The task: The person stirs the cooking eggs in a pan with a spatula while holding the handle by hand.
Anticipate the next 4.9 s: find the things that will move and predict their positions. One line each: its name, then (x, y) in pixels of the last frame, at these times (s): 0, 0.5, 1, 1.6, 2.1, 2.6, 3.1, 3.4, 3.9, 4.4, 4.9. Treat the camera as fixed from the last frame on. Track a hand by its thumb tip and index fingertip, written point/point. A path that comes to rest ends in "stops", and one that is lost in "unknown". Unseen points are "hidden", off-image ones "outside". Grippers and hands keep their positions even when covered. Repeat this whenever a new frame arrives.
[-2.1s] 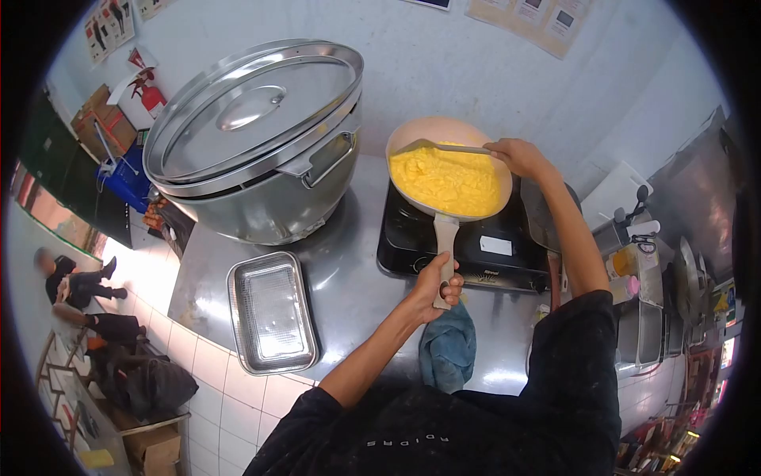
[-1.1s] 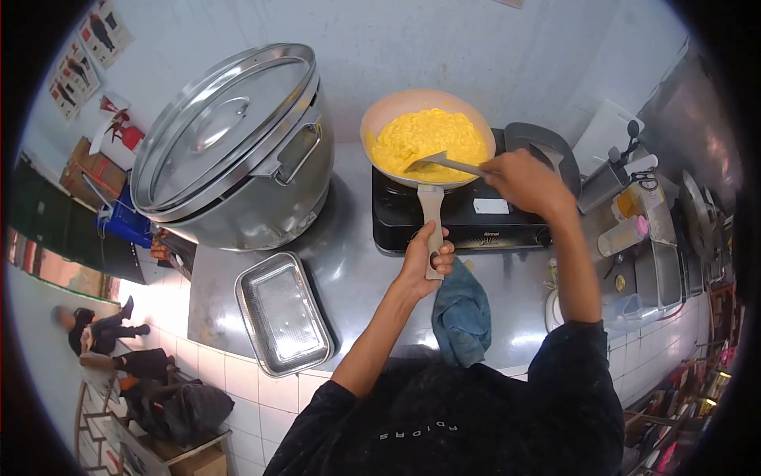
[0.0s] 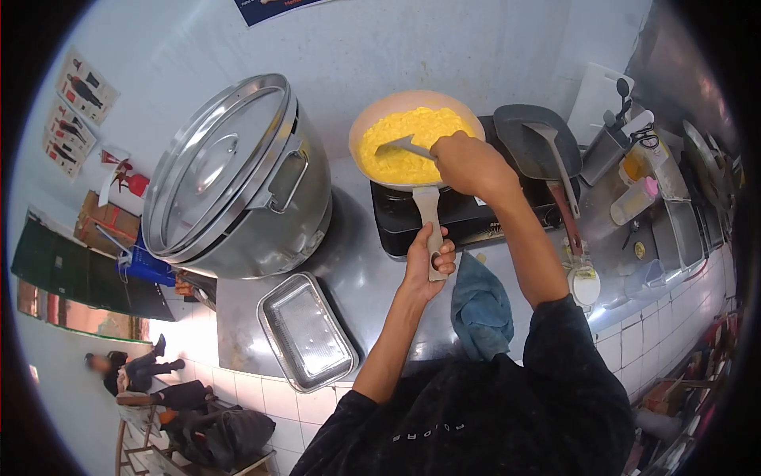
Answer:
beige frying pan with scrambled eggs: (417, 144) (418, 144) (417, 147) (412, 148) (410, 146) (409, 147) (407, 148) (402, 149) (402, 151) (398, 154) (391, 163)
gray slotted spatula: (414, 149) (404, 163) (385, 136) (403, 142) (399, 123) (397, 148) (381, 131) (379, 126) (396, 119) (391, 132) (455, 150)
right hand: (449, 159)/(448, 160) (454, 177)/(455, 179) (406, 134)/(416, 145) (439, 130)/(451, 143) (413, 112)/(414, 123) (433, 131)/(445, 140) (396, 114)/(401, 119) (402, 104)/(409, 114) (420, 100)/(425, 108) (426, 122)/(424, 116) (522, 156)/(512, 134)

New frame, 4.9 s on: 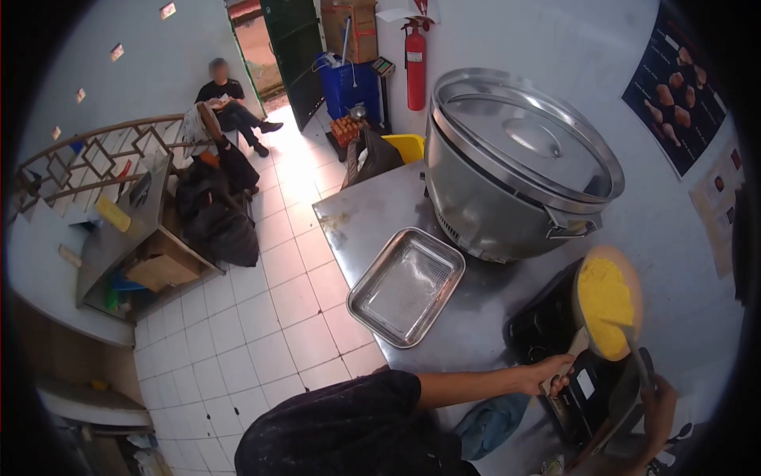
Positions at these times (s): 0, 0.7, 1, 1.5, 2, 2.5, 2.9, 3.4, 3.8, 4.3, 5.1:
gray slotted spatula: (633, 347) (621, 333) (628, 336) (628, 366) (630, 328) (636, 343) (620, 322) (635, 331) (630, 356) (614, 379) (604, 389)
right hand: (645, 394)/(653, 378) (630, 363)/(634, 356) (639, 367)/(642, 360) (643, 391)/(649, 382) (640, 352)/(644, 345) (655, 373)/(655, 368) (635, 342)/(635, 344) (651, 362)/(652, 355) (630, 397)/(638, 387) (599, 423)/(609, 416) (579, 445)/(591, 428)

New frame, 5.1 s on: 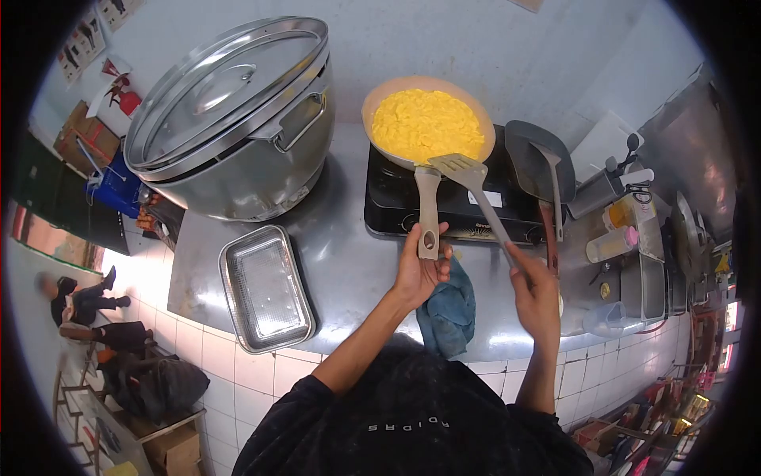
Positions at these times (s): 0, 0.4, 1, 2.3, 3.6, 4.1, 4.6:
gray slotted spatula: (485, 205) (463, 208) (411, 237) (484, 173) (453, 155) (451, 120) (406, 138)
left hand: (416, 226)/(448, 227) (414, 235)/(450, 240) (415, 305)/(427, 309) (407, 229)/(431, 239) (434, 203)/(442, 205) stops
right hand: (519, 272)/(513, 247) (471, 300)/(472, 265) (397, 320)/(406, 285) (531, 201)/(523, 181) (502, 158)/(505, 158) (491, 123)/(494, 122) (443, 123)/(448, 123)

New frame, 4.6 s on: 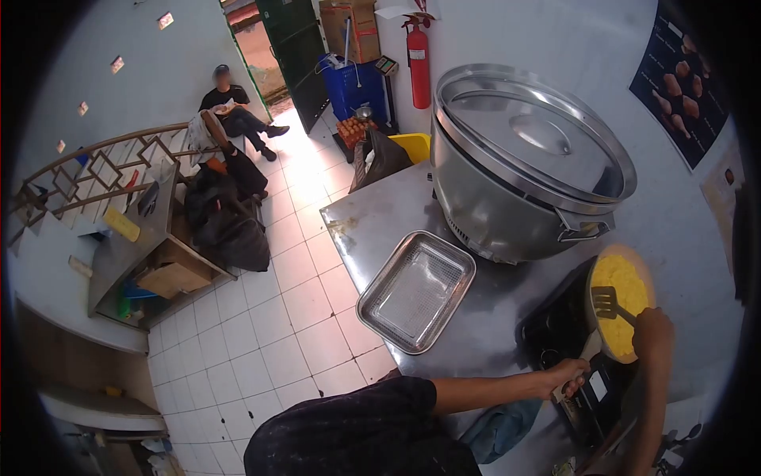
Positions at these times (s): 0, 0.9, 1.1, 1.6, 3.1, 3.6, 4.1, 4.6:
gray slotted spatula: (620, 311) (667, 333) (660, 339) (655, 339) (645, 303) (657, 313) (652, 296) (634, 295)
right hand: (644, 324)/(645, 326) (690, 342)/(694, 339) (676, 335)/(682, 333) (663, 355)/(663, 353) (653, 326)/(655, 321) (673, 351)/(677, 346) (666, 321)/(668, 324) (658, 326)/(659, 311)

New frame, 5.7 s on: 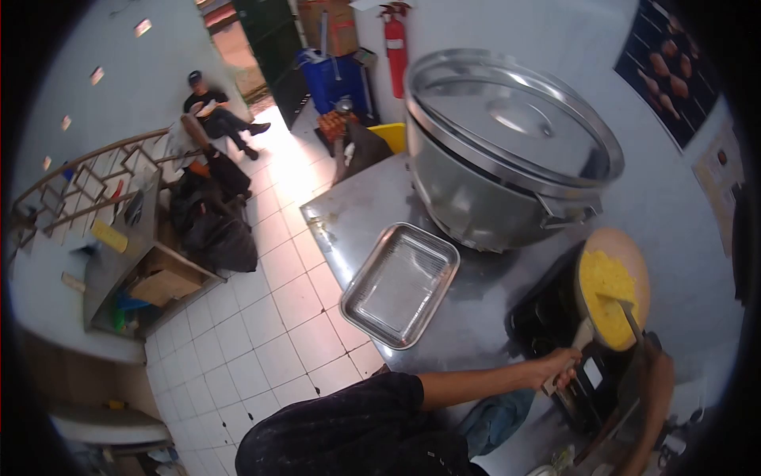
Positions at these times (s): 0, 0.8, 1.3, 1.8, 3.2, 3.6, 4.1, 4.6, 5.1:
gray slotted spatula: (629, 317) (634, 326) (653, 339) (640, 320) (659, 329) (655, 329) (649, 295) (661, 307) (640, 276)
right hand: (644, 361)/(647, 339) (643, 357)/(644, 348) (662, 379)/(667, 361) (647, 348)/(650, 337) (674, 361)/(675, 347) (667, 346)/(666, 346) (658, 323)/(657, 315) (670, 328)/(671, 327) (652, 305)/(649, 298)

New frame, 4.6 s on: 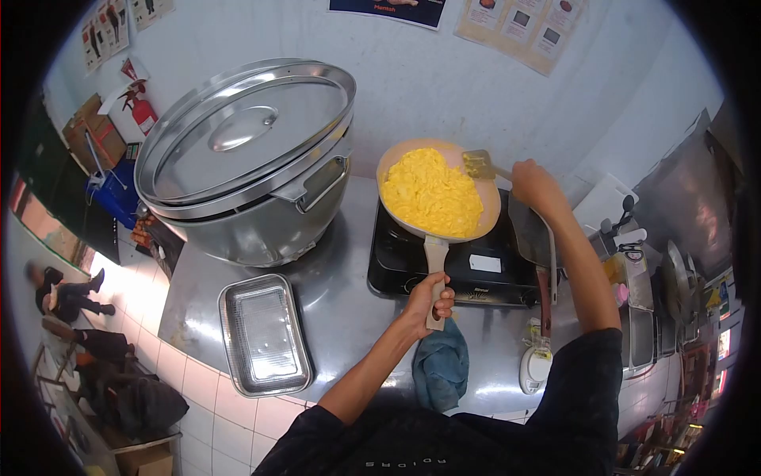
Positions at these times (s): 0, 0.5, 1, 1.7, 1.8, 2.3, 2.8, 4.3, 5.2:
gray slotted spatula: (495, 170) (450, 163) (466, 196) (436, 153) (433, 156) (476, 199) (456, 189) (428, 186) (472, 188)
right hand: (520, 179)/(521, 176) (483, 176)/(476, 172) (514, 207)/(508, 198) (475, 148)/(472, 147) (472, 152)/(468, 152) (531, 204)/(518, 196) (489, 211)/(489, 210) (458, 196)/(457, 197) (502, 201)/(504, 200)

